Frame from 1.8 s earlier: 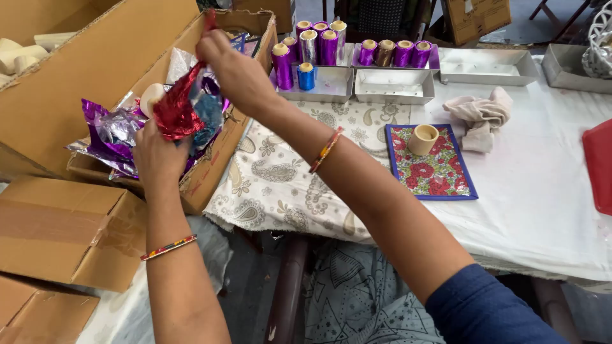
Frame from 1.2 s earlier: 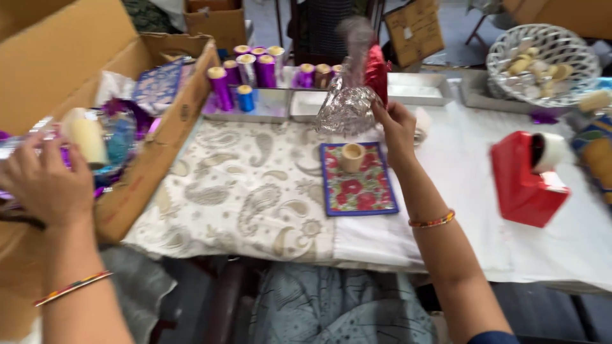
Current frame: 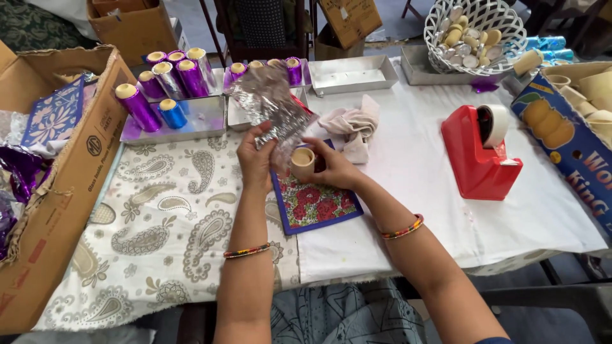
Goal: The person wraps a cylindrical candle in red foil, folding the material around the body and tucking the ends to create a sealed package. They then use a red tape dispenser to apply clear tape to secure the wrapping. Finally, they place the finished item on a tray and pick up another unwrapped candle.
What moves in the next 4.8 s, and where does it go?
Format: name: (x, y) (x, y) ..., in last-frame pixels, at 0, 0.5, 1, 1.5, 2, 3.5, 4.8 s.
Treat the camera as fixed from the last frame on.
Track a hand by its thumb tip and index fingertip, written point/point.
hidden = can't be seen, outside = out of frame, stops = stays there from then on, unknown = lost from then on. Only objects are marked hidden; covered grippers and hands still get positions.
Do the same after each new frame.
red and silver foil sheet: (271, 110) (309, 162) (310, 169) (310, 169) (305, 146) (316, 174) (310, 178)
cream cylindrical candle: (303, 162) (327, 132) (304, 154) (308, 156) (324, 185) (307, 158) (313, 165)
crumpled pale pink cloth: (353, 127) (353, 127) (353, 127) (368, 123) (368, 126) (379, 124) (378, 126)
left hand: (276, 138)/(268, 123) (294, 167)/(294, 144) (286, 142)/(292, 133) (316, 174)/(308, 140) (323, 202)/(331, 170) (319, 163)/(308, 147) (310, 188)/(296, 149)
right hand: (305, 177)/(302, 138) (328, 141)/(337, 109) (314, 170)/(314, 145) (344, 140)/(346, 132) (329, 145)/(337, 146) (351, 131)/(355, 124) (310, 173)/(298, 145)

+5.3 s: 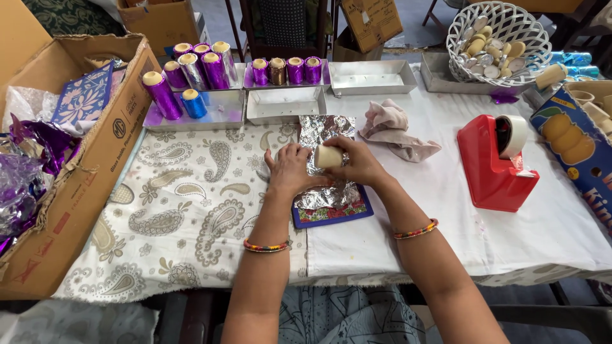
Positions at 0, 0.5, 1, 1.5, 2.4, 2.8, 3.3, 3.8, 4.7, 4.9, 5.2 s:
red and silver foil sheet: (327, 174) (325, 175) (325, 175) (323, 174) (326, 152) (329, 152) (326, 153) (320, 154) (317, 162) (322, 157) (324, 159)
left hand: (331, 187)/(309, 151) (324, 185)/(313, 135) (330, 171)/(320, 141) (323, 174)/(323, 151) (332, 180)/(326, 152) (323, 162)/(324, 152) (324, 158)/(316, 140) (322, 156)/(315, 141) (313, 146)/(310, 145) (329, 170)/(321, 156) (329, 176)/(320, 156)
right hand: (330, 172)/(326, 143) (335, 156)/(328, 139) (327, 171)/(324, 143) (348, 208)/(333, 183) (344, 158)/(345, 150) (332, 168)/(336, 153) (337, 149)/(343, 147) (330, 175)/(325, 164) (327, 183)/(321, 159) (329, 183)/(325, 154) (329, 183)/(327, 148)

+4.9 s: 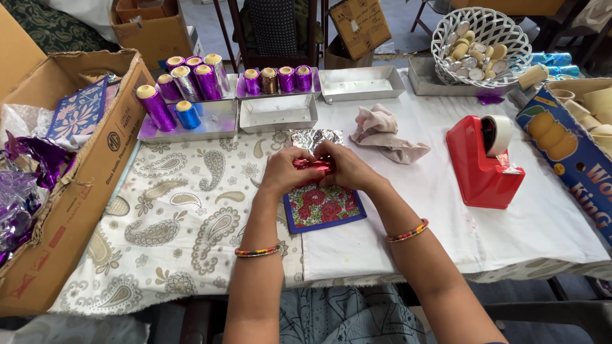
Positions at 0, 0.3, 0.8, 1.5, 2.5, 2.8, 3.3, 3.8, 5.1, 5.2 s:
red and silver foil sheet: (314, 161) (316, 162) (318, 165) (316, 162) (319, 169) (319, 170) (321, 169) (318, 166) (319, 178) (321, 177)
left hand: (321, 173)/(313, 159) (321, 178)/(312, 159) (319, 188)/(313, 163) (324, 183)/(311, 164) (319, 193)/(315, 165) (319, 190)/(316, 168) (319, 196)/(316, 172) (321, 187)/(309, 172) (320, 188)/(310, 174) (320, 183)/(309, 173)
right hand: (322, 186)/(316, 157) (322, 185)/(319, 151) (325, 192)/(313, 147) (321, 173)/(321, 159) (324, 180)/(324, 166) (323, 173)/(327, 168) (325, 176)/(334, 167) (321, 177)/(324, 163) (325, 184)/(326, 173) (326, 179)/(327, 171)

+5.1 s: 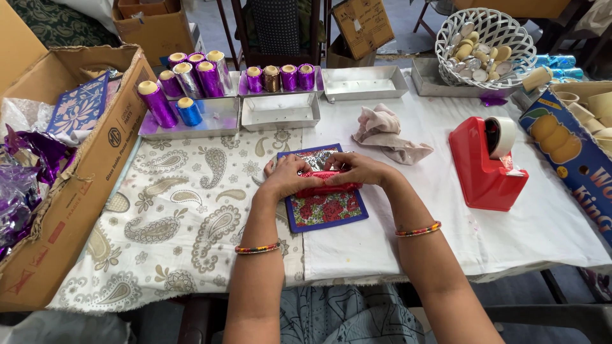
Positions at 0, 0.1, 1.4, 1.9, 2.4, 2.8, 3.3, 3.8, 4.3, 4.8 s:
red and silver foil sheet: (320, 176) (322, 176) (323, 169) (319, 164) stops
left hand: (321, 186)/(311, 173) (321, 181)/(310, 171) (324, 182)/(318, 159) (325, 174)/(314, 158) (323, 176)/(313, 158) (325, 187)/(322, 156) (320, 174)/(315, 156) (314, 164)/(316, 156) stops
right hand: (326, 182)/(327, 172) (328, 177)/(329, 169) (325, 164)/(332, 159) (328, 181)/(327, 155) (332, 183)/(325, 155) (333, 177)/(330, 155) (325, 172)/(324, 152) (323, 163)/(321, 157) (323, 163)/(325, 160) (328, 166)/(325, 162)

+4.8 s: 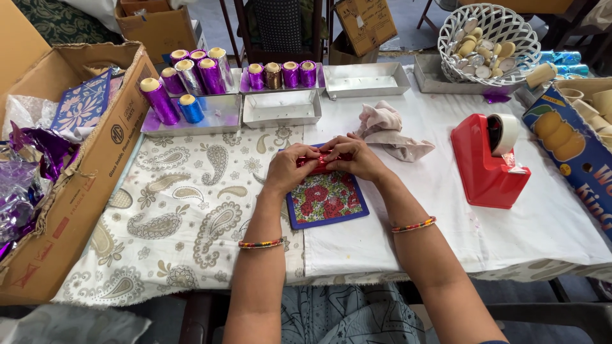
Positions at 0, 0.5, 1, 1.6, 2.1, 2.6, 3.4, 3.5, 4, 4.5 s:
piece of clear tape: hidden hidden hidden (508, 169) (507, 171) (474, 212) (321, 155) (320, 156) stops
right hand: (329, 165)/(326, 161) (335, 159)/(333, 157) (522, 146)/(532, 146) (525, 161)/(518, 164) (513, 181)/(512, 182) (479, 207)/(489, 209) (328, 148)/(334, 127) (327, 149)/(336, 129) (322, 156)/(335, 136) (319, 153)/(348, 132)

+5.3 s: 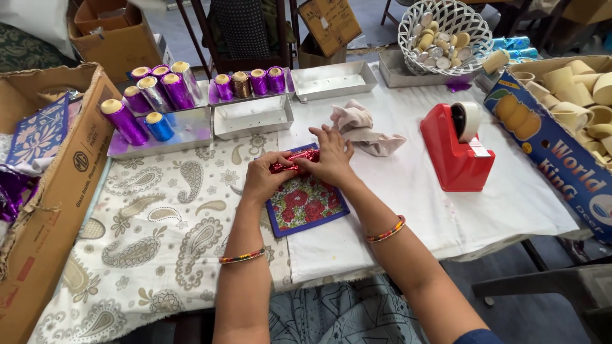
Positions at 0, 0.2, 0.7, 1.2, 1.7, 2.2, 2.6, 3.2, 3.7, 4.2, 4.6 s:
red and silver foil sheet: (297, 161) (299, 160) (299, 159) (286, 144) (284, 159) (282, 159) (286, 153) (293, 155) (288, 156) (287, 160) (284, 160)
left hand: (293, 172)/(291, 164) (296, 171)/(291, 164) (292, 171)/(291, 163) (296, 163)/(246, 125) (287, 169)/(267, 125) (294, 167)/(269, 125) (292, 164)/(275, 136) (296, 171)/(275, 131) (304, 172)/(275, 132) (300, 174)/(281, 133) (284, 174)/(281, 136)
right hand: (296, 164)/(312, 129) (299, 173)/(314, 129) (300, 178)/(307, 125) (291, 165)/(301, 123) (292, 172)/(292, 158) (293, 151)/(293, 141) (309, 138)/(319, 121) (289, 163)/(307, 127) (288, 157)/(301, 125) (277, 173)/(289, 152) (296, 170)/(293, 160)

